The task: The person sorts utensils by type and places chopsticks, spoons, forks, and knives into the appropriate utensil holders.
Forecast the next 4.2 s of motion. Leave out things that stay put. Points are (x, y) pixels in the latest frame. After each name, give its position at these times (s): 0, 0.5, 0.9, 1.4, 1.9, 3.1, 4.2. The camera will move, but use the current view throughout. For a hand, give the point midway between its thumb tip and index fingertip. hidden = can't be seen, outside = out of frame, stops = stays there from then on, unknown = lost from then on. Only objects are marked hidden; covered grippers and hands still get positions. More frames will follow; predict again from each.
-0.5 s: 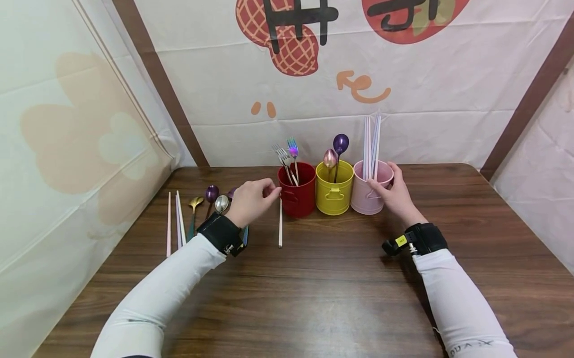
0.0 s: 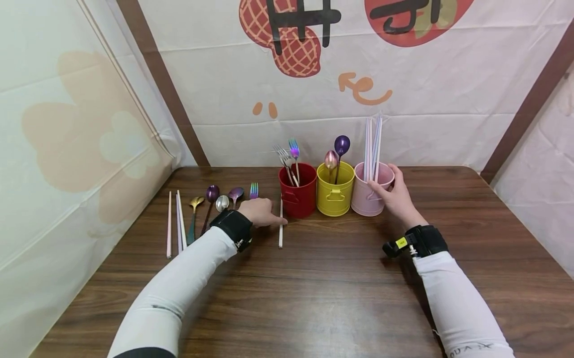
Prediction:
cream white chopstick: (281, 223) (273, 219) (272, 220) (265, 205) (245, 163) (330, 97) (368, 157)
left hand: (265, 222) (260, 217) (260, 217) (253, 207) (240, 173) (325, 115) (352, 166)

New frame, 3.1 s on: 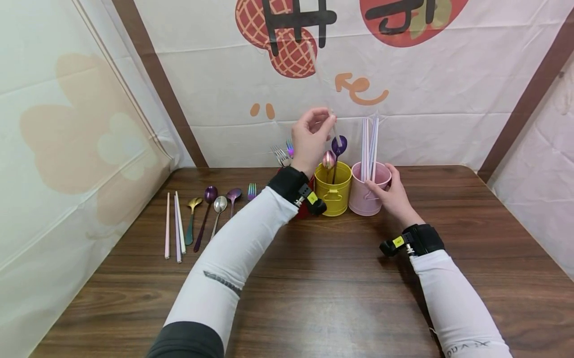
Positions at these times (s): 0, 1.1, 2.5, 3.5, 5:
cream white chopstick: (326, 99) (363, 157) hidden hidden hidden
iridescent rainbow fork: (252, 192) (252, 192) (252, 192) (252, 192) (240, 183)
left hand: (322, 116) (349, 166) (267, 195) (232, 214) (231, 182)
right hand: (365, 173) (364, 172) (371, 160) (282, 173) (280, 174)

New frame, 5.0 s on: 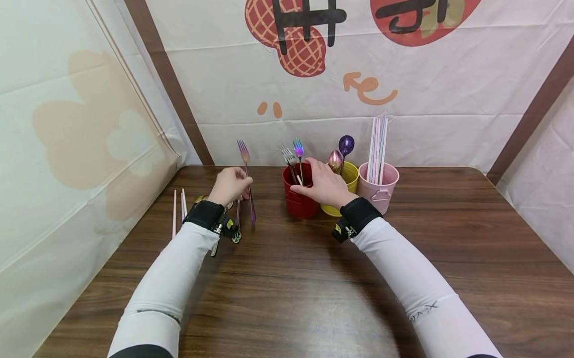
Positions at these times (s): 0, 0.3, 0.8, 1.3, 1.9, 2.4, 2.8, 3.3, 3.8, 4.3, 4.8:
iridescent rainbow fork: (248, 181) (238, 150) (254, 141) (276, 156) (292, 163) (301, 158) stops
left hand: (238, 181) (232, 155) (246, 146) (263, 159) (274, 170) (266, 170) (250, 178) (233, 190) (227, 209) (228, 213) (231, 199)
right hand: (287, 173) (287, 174) (287, 176) (287, 176) (287, 176) (287, 177) (289, 177) (317, 172) (325, 173) stops

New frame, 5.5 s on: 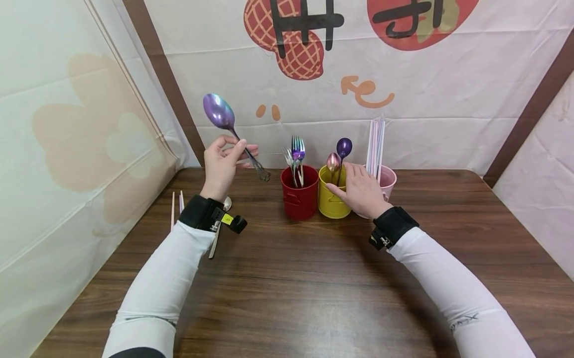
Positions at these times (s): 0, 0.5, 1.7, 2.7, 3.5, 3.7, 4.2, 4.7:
iridescent spoon with ornate handle: (239, 138) (273, 128) (322, 159) (326, 171) stops
left hand: (233, 144) (267, 134) (312, 161) (307, 176) (224, 190) (214, 211) (211, 220) (214, 219)

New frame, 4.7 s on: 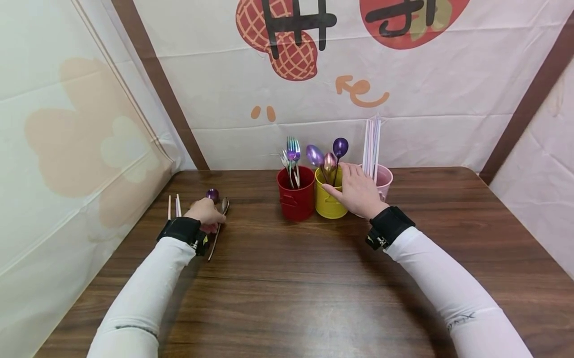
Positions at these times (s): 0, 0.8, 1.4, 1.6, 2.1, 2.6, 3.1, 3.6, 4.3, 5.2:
silver spoon: (218, 229) (228, 146) (273, 134) (291, 140) (316, 158) (319, 172) stops
dark purple spoon: (212, 196) (212, 196) (212, 196) (212, 196) (212, 196) (212, 196) (212, 196) (212, 196) (212, 196) (207, 218)
left hand: (210, 222) (220, 146) (258, 128) (275, 134) (302, 158) (305, 173) (295, 176) (262, 178) (210, 188) (198, 217)

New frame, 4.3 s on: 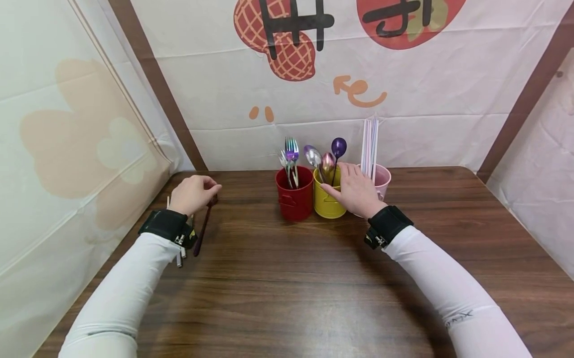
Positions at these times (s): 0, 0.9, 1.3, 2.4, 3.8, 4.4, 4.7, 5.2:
dark purple spoon: (205, 221) (205, 218) (205, 217) (240, 139) (314, 158) (316, 167) (320, 167) (320, 167)
left hand: (209, 189) (196, 217) (198, 214) (231, 140) (303, 160) (301, 171) (295, 177) (238, 181)

